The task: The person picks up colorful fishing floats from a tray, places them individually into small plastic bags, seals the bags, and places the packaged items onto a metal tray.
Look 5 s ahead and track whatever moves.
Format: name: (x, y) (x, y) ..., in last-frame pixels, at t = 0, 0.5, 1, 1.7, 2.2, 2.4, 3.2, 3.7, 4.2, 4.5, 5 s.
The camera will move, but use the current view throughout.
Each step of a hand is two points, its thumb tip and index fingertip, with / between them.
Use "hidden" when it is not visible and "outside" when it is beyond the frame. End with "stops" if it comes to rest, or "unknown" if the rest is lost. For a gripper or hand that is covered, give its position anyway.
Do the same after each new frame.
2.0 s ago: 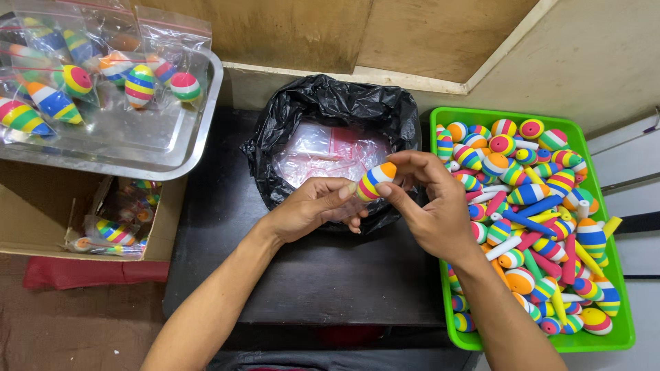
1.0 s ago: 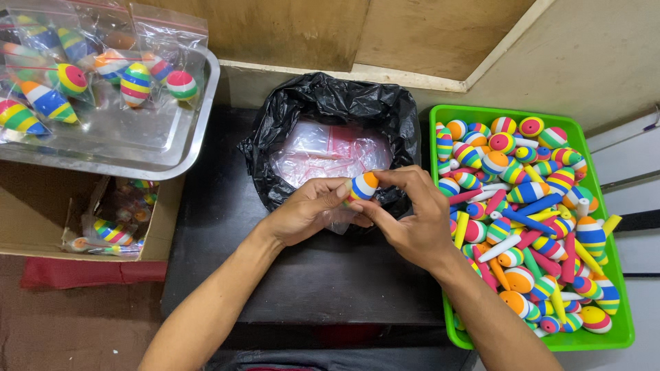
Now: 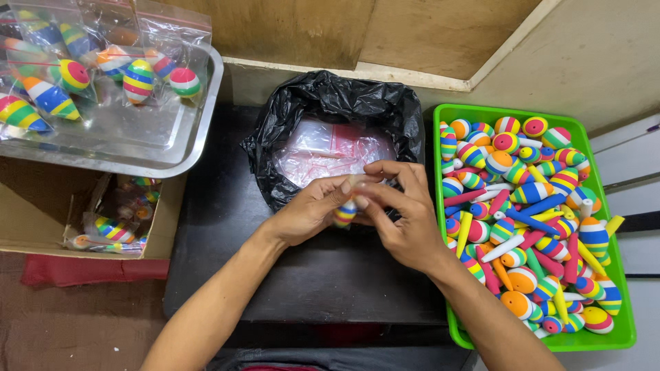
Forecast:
striped float with orange tip: (345, 211) (349, 203) (355, 205) (358, 200) (360, 196) (362, 196) (353, 200) (361, 196) (367, 185) (378, 154) (146, 94)
small clear zip bag: (348, 203) (352, 194) (357, 194) (360, 190) (361, 192) (362, 192) (355, 193) (364, 190) (367, 181) (379, 149) (144, 82)
left hand: (361, 185)/(381, 193) (363, 187)/(365, 189) (365, 198)/(364, 187) (358, 185)/(361, 180) (360, 189)/(361, 183) (359, 190)/(364, 188) (351, 181)/(354, 181) (368, 201)/(365, 174) (372, 202)/(364, 172) (351, 175)/(352, 179) (353, 196)/(346, 201)
right hand: (359, 201)/(354, 192) (372, 192)/(372, 181) (374, 192)/(380, 169) (381, 189)/(386, 167) (374, 188)/(375, 188) (372, 190)/(373, 189) (375, 190)/(382, 194) (386, 181)/(388, 187) (384, 176)/(384, 172) (395, 143)/(398, 138) (148, 72)/(154, 70)

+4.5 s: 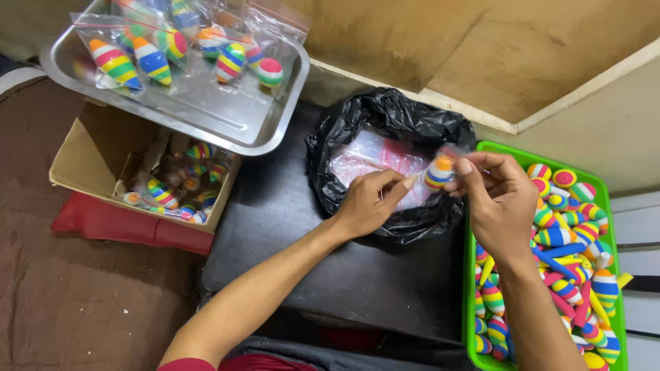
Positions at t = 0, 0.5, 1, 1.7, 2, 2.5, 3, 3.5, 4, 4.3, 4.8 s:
striped float with orange tip: (439, 172) (259, 78) (192, 62) (199, 59) stops
small clear zip bag: (440, 168) (260, 66) (194, 53) (200, 51) stops
small clear zip bag: hidden hidden hidden hidden hidden hidden (397, 192) (408, 198) (415, 203) (416, 204) (424, 199)
left hand: (412, 186)/(409, 190) (398, 206)/(390, 209) (404, 230)/(407, 191) (407, 206)/(398, 212) (395, 195)/(388, 202) (391, 174)/(391, 171) (388, 191)/(384, 184) (411, 184)/(414, 178) (416, 203)/(416, 193) (416, 198)/(418, 196) (414, 193)/(417, 199)
right hand: (463, 166)/(464, 161) (280, 61)/(282, 60) (194, 36)/(198, 26) (192, 85)/(188, 54) (287, 97)/(299, 85) (413, 204)/(409, 193) (412, 212)/(410, 198) (431, 197)/(437, 176) (439, 193)/(434, 191) (438, 195)/(436, 202) (461, 192)/(451, 188)

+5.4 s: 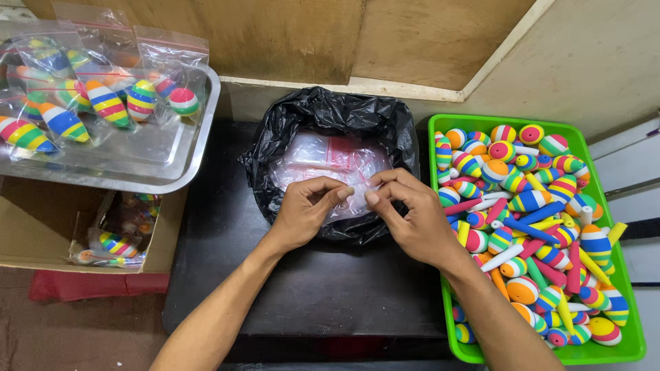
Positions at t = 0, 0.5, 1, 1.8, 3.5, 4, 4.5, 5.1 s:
small clear zip bag: (356, 194) (345, 202) (342, 202) (330, 192) (332, 198) (332, 199) (333, 194) (342, 197)
left hand: (350, 193)/(356, 196) (370, 229)/(361, 177) (361, 223)/(360, 187) (353, 208)/(346, 180) (356, 214)/(349, 184) (357, 213)/(350, 184) (354, 207)/(350, 182) (363, 214)/(362, 186)
right hand: (369, 198)/(370, 209) (362, 205)/(353, 193) (346, 221)/(352, 215) (453, 268)/(483, 324) unknown

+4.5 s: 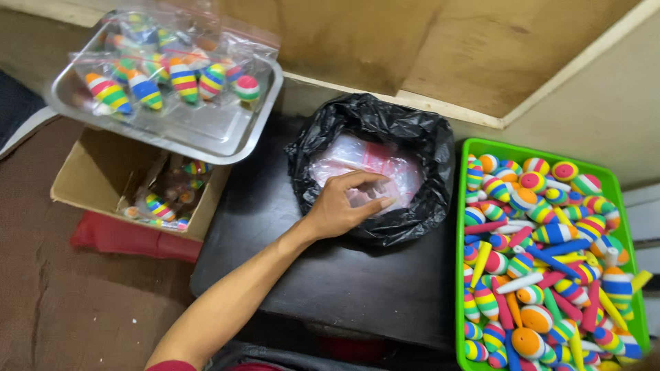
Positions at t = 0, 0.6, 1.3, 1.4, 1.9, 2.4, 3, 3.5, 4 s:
small clear zip bag: (371, 194) (379, 198) (377, 203) (380, 206) (368, 224) (374, 225) (373, 223) (386, 213) (389, 205)
striped float with yellow-green tip: hidden hidden (499, 170) (467, 182) (405, 204) (389, 215) (374, 226) (384, 217) (381, 207)
left hand: (389, 208)/(388, 185) (396, 216)/(399, 190) (392, 215)/(401, 196) (388, 212)/(401, 199) (386, 220)/(403, 220) (388, 214)/(405, 219) (388, 205)/(405, 215) (393, 225)/(403, 217) (394, 215)/(399, 202)

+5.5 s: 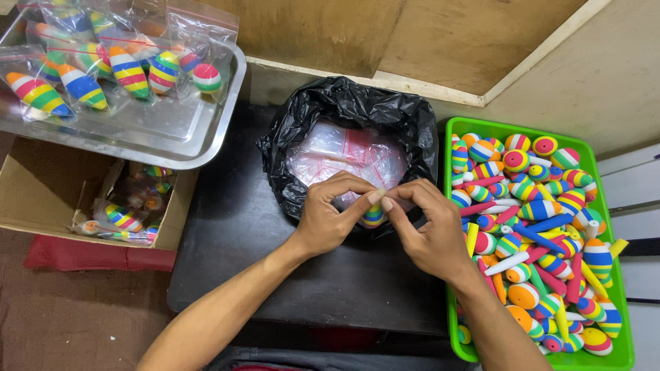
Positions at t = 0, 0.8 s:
left hand: (380, 198)/(383, 198) (370, 186)/(374, 183)
right hand: (385, 205)/(384, 204) (393, 200)/(397, 200)

